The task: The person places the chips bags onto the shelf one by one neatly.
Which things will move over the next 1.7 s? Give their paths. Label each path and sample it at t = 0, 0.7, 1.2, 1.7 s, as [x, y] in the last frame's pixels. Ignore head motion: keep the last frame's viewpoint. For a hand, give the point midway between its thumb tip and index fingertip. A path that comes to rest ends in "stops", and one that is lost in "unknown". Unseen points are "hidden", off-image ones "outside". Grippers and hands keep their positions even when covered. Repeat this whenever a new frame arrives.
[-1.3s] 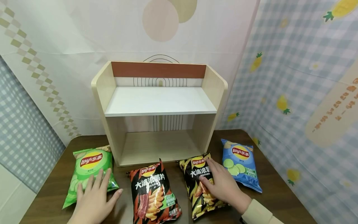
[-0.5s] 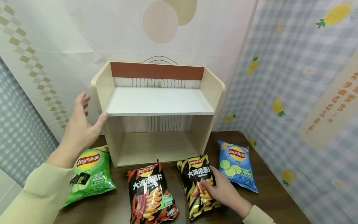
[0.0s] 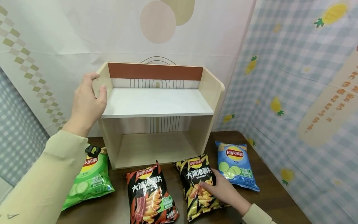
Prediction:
black and yellow chips bag: [199, 185] [197, 184] [199, 183] [199, 170]
right hand: [208, 174] [205, 172] [206, 168] [208, 157]

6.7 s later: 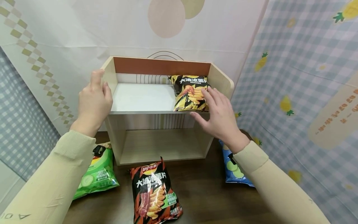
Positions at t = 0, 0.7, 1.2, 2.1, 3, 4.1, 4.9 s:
blue Lay's chips bag: [235, 168] [235, 168] [235, 168] [235, 162] [238, 163] [238, 160] [249, 142]
right hand: [199, 102] [240, 118] [241, 142] [241, 155] [247, 161] [247, 157] [264, 139]

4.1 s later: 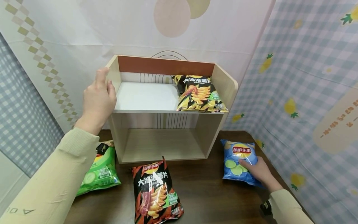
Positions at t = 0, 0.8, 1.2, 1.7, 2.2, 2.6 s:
blue Lay's chips bag: [241, 162] [254, 143] [263, 134] [262, 129] [253, 121] [231, 107]
right hand: [250, 158] [267, 141] [276, 133] [276, 129] [268, 121] [246, 102]

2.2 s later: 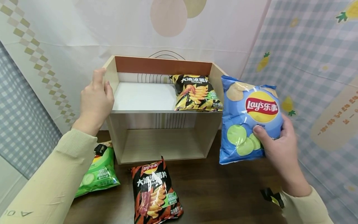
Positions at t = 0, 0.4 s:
blue Lay's chips bag: [251, 119] [228, 106]
right hand: [266, 119] [244, 101]

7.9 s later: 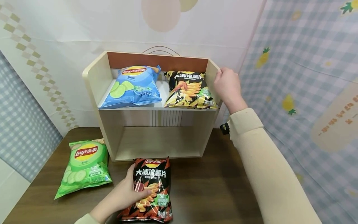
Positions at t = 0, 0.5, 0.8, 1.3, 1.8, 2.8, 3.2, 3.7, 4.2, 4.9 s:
black and red chips bag: [149, 189] [152, 190] [156, 189] [168, 168] [177, 156] [182, 156] [185, 144] stops
left hand: [144, 175] [146, 176] [149, 175] [160, 158] [170, 150] [174, 161] [176, 153] [178, 160] [178, 157] [171, 167]

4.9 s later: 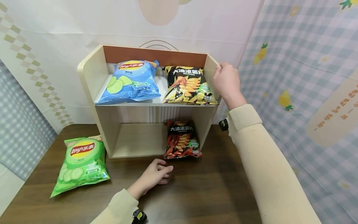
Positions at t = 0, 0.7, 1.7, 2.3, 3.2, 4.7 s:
left hand: [170, 164] [143, 163] [110, 155] [99, 154] [97, 163] unknown

